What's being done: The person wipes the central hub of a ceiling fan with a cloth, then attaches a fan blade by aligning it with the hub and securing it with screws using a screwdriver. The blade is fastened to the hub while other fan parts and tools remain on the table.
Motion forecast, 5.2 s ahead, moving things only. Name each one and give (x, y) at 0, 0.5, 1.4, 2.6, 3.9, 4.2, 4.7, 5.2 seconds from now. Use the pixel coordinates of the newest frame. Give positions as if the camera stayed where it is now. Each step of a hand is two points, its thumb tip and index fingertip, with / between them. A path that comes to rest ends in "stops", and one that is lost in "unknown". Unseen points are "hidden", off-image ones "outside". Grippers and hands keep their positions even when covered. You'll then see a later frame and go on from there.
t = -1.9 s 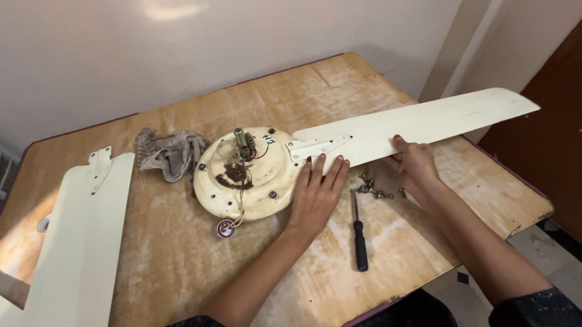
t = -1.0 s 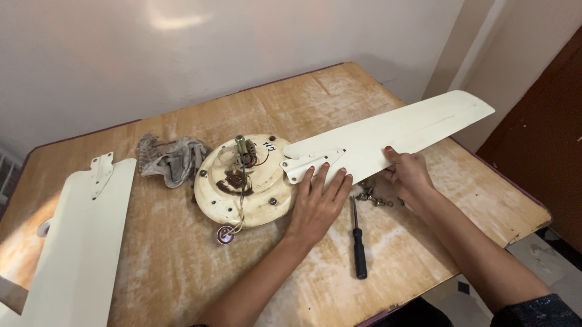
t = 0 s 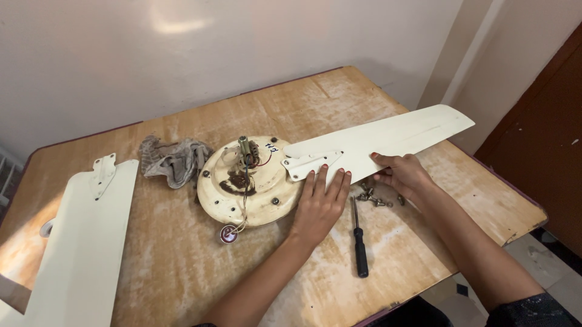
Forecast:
small metal screw with washer: (380, 203) (380, 203) (380, 203) (385, 159) (381, 171) (377, 166) stops
left hand: (335, 198)/(346, 173) (333, 199)/(345, 174) (341, 195)/(344, 172) (372, 209)/(371, 203) (375, 175)/(376, 166) (372, 170)/(372, 162) stops
right hand: (375, 154)/(374, 153) (381, 157)/(382, 168) (394, 205)/(389, 198) (388, 161)/(392, 157) (390, 158)/(382, 156) stops

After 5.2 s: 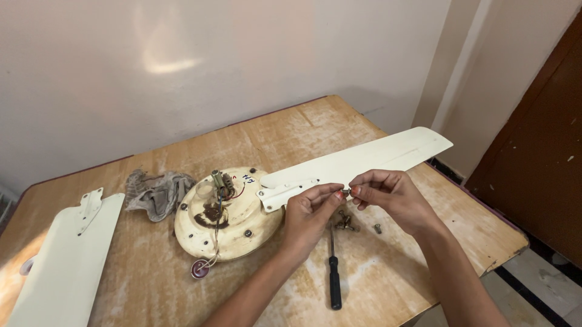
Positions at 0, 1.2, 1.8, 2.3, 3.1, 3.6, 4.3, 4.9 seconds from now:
cream fan blade: (356, 163) (356, 163) (356, 163) (364, 171) (366, 166) (377, 167) (384, 168) (382, 170)
small metal screw with washer: (346, 193) (348, 194) (347, 194) (288, 170) (236, 149) (235, 158) (234, 175) (258, 170)
left hand: (339, 195)/(344, 187) (341, 194)/(349, 193) (343, 199)/(345, 194) (282, 173)/(284, 172) (230, 153)/(232, 149) (229, 159)/(233, 159) (231, 176)/(231, 175) (255, 172)/(252, 168)
right hand: (356, 189)/(350, 188) (359, 195)/(354, 191) (354, 196)/(349, 187) (340, 227)/(318, 188) (336, 200)/(313, 183) (338, 212)/(314, 180) (336, 200)/(316, 182) (342, 219)/(309, 191)

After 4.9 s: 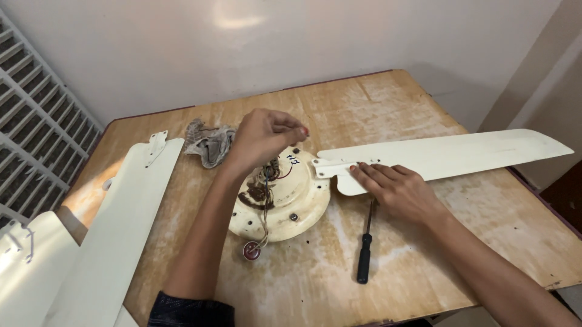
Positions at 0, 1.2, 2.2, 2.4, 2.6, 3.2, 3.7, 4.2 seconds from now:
cream fan blade: (441, 156) (434, 166) (430, 183) stops
small metal screw with washer: (306, 134) (325, 165) (326, 174) (325, 174) (325, 177) (323, 185) stops
left hand: (303, 134)/(301, 130) (320, 166)/(318, 160) (324, 176)/(319, 170) (323, 176)/(319, 170) (321, 179)/(321, 172) (320, 186)/(320, 179) stops
right hand: (383, 200)/(354, 164) (387, 195)/(358, 178) (376, 220)/(348, 190) (377, 220)/(348, 192) (375, 220)/(346, 191) (376, 218)/(348, 190) stops

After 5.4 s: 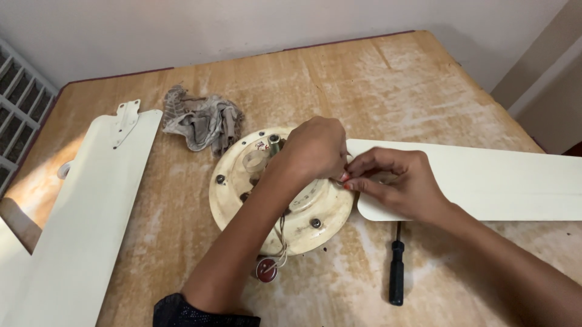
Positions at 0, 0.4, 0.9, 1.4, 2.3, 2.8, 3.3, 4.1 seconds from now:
left hand: (336, 175)/(336, 164) (338, 180)/(332, 163) (334, 179)/(334, 167) (325, 170)/(335, 163) (333, 176)/(335, 158) (337, 169)/(333, 156) (333, 159)/(328, 155) (337, 154)/(329, 154)
right hand: (351, 183)/(346, 169) (355, 181)/(346, 172) (351, 185)/(345, 175) (350, 186)/(343, 180) (351, 183)/(345, 178) (353, 184)/(349, 171) (361, 224)/(346, 176) (362, 198)/(350, 174)

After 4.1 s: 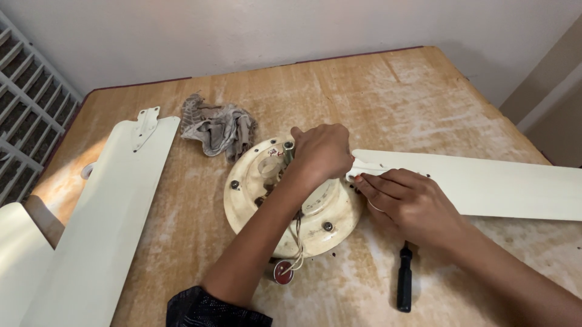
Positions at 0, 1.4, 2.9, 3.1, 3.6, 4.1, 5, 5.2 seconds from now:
cream fan blade: (478, 186) (496, 187) (558, 171) (560, 172) (564, 170) (562, 173) (559, 175) (558, 175)
small metal screw with washer: (352, 178) (365, 189) (442, 137) (443, 140) (445, 139) (446, 140) (438, 143) (434, 143)
left hand: (348, 162)/(340, 161) (359, 190)/(354, 179) (428, 142)/(436, 130) (425, 142)/(437, 131) (429, 150)/(436, 134) (434, 149)/(441, 132) (434, 156)/(434, 136) (435, 153)/(436, 134)
right hand: (372, 205)/(360, 181) (373, 201)/(372, 186) (443, 145)/(457, 127) (445, 145)/(459, 128) (450, 146)/(466, 127) (445, 151)/(462, 130) (443, 152)/(453, 138) (448, 154)/(450, 145)

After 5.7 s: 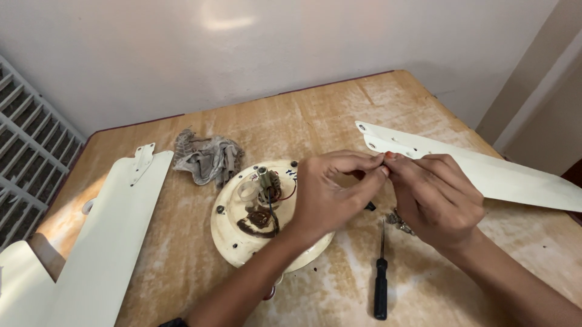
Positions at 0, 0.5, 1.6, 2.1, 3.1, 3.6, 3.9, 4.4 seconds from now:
cream fan blade: (473, 174) (464, 180) (469, 178) (469, 180) (444, 179) (435, 182) stops
small metal screw with washer: (385, 163) (357, 193) (367, 177) (367, 180) (333, 182) (326, 190) (327, 193) (329, 195)
left hand: (377, 172)/(381, 163) (350, 148)/(348, 169) (352, 158)/(353, 178) (356, 160)/(355, 180) (318, 172)/(325, 186) (305, 170)/(311, 167) (312, 182)/(317, 179) (321, 190)/(323, 189)
right hand: (396, 165)/(395, 155) (377, 187)/(368, 182) (382, 184)/(380, 169) (382, 191)/(374, 179) (366, 211)/(340, 188) (360, 220)/(327, 190) (362, 223)/(329, 192) (366, 225)/(334, 195)

